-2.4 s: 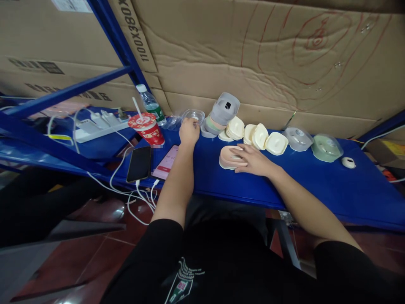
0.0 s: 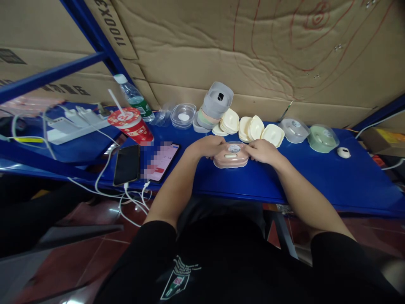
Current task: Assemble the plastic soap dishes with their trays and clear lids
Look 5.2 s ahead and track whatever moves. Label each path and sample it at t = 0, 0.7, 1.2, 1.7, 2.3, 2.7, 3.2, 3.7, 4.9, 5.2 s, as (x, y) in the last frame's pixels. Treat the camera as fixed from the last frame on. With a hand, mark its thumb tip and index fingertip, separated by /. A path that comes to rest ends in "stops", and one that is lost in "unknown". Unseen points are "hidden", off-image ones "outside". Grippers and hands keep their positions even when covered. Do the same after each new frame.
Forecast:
pink soap dish: (231, 157) (237, 156) (287, 162) (297, 159) (306, 159) stops
clear plastic lid: (231, 154) (237, 152) (288, 160) (297, 157) (306, 157) stops
cream soap dish tray: (273, 135) (273, 135) (273, 135) (271, 130) (273, 130) (270, 128) (238, 134) (226, 161) stops
gray soap dish: (218, 98) (218, 98) (218, 98) (218, 98) (218, 98) (218, 98) (218, 98) (219, 96) (234, 76) (244, 123)
left hand: (230, 149)/(225, 151) (237, 152)/(232, 152) (253, 157)/(261, 149) (242, 147)/(244, 143) (243, 151)/(245, 146) (243, 152)/(245, 145) (228, 122)/(225, 111) (227, 113)/(221, 101) (227, 107)/(223, 102) (224, 117)/(228, 125)
right hand: (240, 145)/(250, 157) (246, 143)/(250, 141) (237, 144)/(236, 140) (264, 127)/(264, 122) (260, 135)/(261, 129) (266, 131)/(265, 123) (254, 127)/(251, 127) (239, 144)/(236, 143) (237, 144)/(237, 133) (263, 124)/(255, 117)

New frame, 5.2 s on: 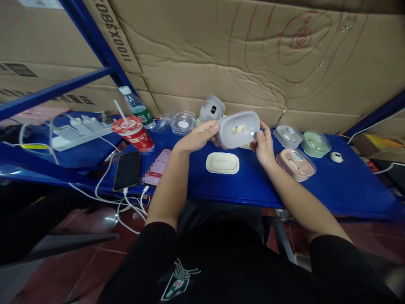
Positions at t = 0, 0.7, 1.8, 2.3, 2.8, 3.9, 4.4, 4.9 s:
gray soap dish: (239, 130) (223, 159) (226, 156) (225, 157) (225, 157) stops
clear plastic lid: (183, 122) (183, 122) (183, 122) (183, 122) hidden (205, 97) (234, 134) (225, 157)
left hand: (220, 125)/(224, 132) (217, 156)/(209, 157) (219, 152)/(211, 152) (220, 150)/(211, 152) unknown
right hand: (257, 131)/(250, 124) (233, 149)/(235, 154) (236, 148)/(239, 152) (236, 149)/(239, 155) (235, 150)/(237, 153) (239, 140)/(243, 133) (245, 135)/(247, 145) (234, 151)/(244, 166)

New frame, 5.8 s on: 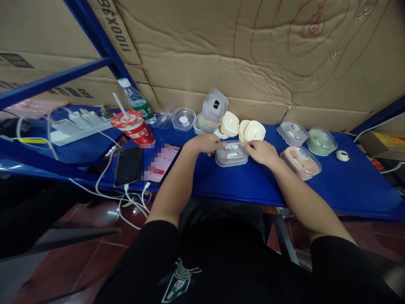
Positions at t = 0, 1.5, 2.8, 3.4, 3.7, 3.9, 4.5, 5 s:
gray soap dish: (232, 155) (242, 158) (271, 160) (279, 147) (280, 142) (281, 138) stops
clear plastic lid: (232, 152) (242, 154) (272, 157) (279, 144) (280, 139) (282, 135) stops
left hand: (228, 148)/(218, 153) (240, 161)/(238, 153) (249, 165)/(244, 153) (249, 167)/(244, 154) (249, 167)/(244, 153) (249, 167)/(245, 154) (246, 162)/(242, 149) (252, 152)/(247, 120)
right hand: (241, 144)/(248, 152) (240, 148)/(244, 138) (269, 153)/(268, 141) (273, 142)/(275, 132) (268, 134)/(267, 128) (258, 134)/(255, 128) (249, 141)/(251, 140) (260, 129)/(255, 131)

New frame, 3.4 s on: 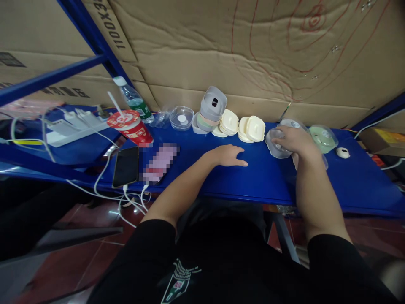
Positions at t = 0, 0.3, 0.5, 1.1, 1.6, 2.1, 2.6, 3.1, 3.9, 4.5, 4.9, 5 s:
gray soap dish: (278, 144) (280, 139) (282, 135) stops
clear plastic lid: (278, 142) (281, 137) (282, 132) stops
cream soap dish tray: (255, 128) (255, 128) (255, 127) (253, 127) (248, 131) (229, 151) (227, 154) (227, 154) (225, 160) (225, 160) hidden hidden
gray soap dish: (214, 102) (214, 102) (214, 102) (214, 102) (214, 102) (214, 102) (214, 100) (214, 93) (238, 139) (226, 153) stops
gray soap dish with clear lid: (294, 126) (299, 130) stops
left hand: (248, 165)/(243, 152) (249, 166)/(244, 152) (248, 165)/(244, 153) (245, 160)/(241, 148) (251, 150)/(246, 118) (241, 143)/(239, 125) (215, 115)/(209, 106) (213, 113)/(208, 110) (229, 140)/(230, 136) (220, 153)/(211, 155) (215, 144)/(204, 147) (206, 134)/(196, 138)
right hand: (273, 139)/(275, 129) (268, 131)/(267, 126) (257, 132)/(254, 126) (248, 139)/(250, 138) (260, 127)/(254, 129) (242, 141)/(246, 148) (238, 151)/(243, 151) (237, 150)/(242, 150) (249, 128)/(246, 141) (236, 151)/(236, 147) stops

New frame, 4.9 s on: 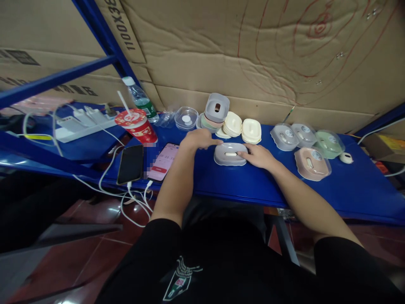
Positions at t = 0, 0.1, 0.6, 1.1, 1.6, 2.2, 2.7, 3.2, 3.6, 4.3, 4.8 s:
clear plastic lid: (186, 118) (186, 118) (187, 118) (188, 116) (198, 100) (251, 126) (254, 123) (255, 125) (253, 127) (246, 129) (232, 152)
clear plastic lid: hidden hidden hidden hidden (197, 102) (249, 127) (249, 125) (192, 105) (186, 118) (187, 122) (187, 122)
left hand: (219, 145)/(208, 148) (210, 135)/(200, 139) (191, 129)/(191, 128) (189, 114)/(188, 117) (188, 97)/(189, 106) (237, 132)/(231, 132) (239, 133)/(229, 130) (191, 106)/(186, 112) (196, 115)/(194, 117) (233, 123)/(228, 124) (227, 144)/(214, 152)
right hand: (237, 153)/(240, 149) (237, 152)/(240, 150) (236, 153)/(240, 151) (236, 153)/(239, 148) (238, 147)/(242, 143) (253, 134)/(265, 112) (255, 130)/(268, 113) (255, 133)/(268, 114) (253, 134)/(263, 116) (258, 131)/(259, 131) (241, 145)/(251, 155)

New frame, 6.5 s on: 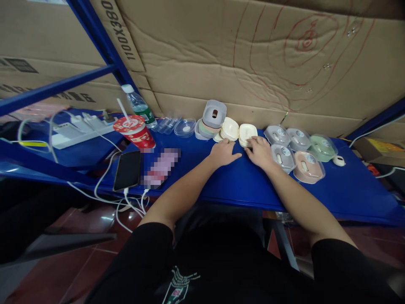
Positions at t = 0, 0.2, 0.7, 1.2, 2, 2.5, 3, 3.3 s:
cream soap dish tray: (248, 134) (248, 136) (221, 161) (227, 165) (227, 166) (227, 166) (227, 170) hidden
gray soap dish: (215, 113) (215, 113) (215, 112) (215, 113) (235, 120) (230, 154) (228, 161) (231, 155)
left hand: (240, 154)/(234, 144) (237, 149)/(230, 142) (216, 121)/(214, 117) (216, 129)/(217, 124) (226, 122)/(220, 113) (222, 144)/(217, 149) (223, 151)/(216, 153) (224, 143)/(219, 144)
right hand: (246, 148)/(246, 141) (246, 147)/(246, 144) (237, 168)/(230, 172) (237, 159)/(231, 160) (243, 145)/(250, 127) (244, 148)/(249, 161) (241, 156)/(245, 163) (246, 150)/(249, 157)

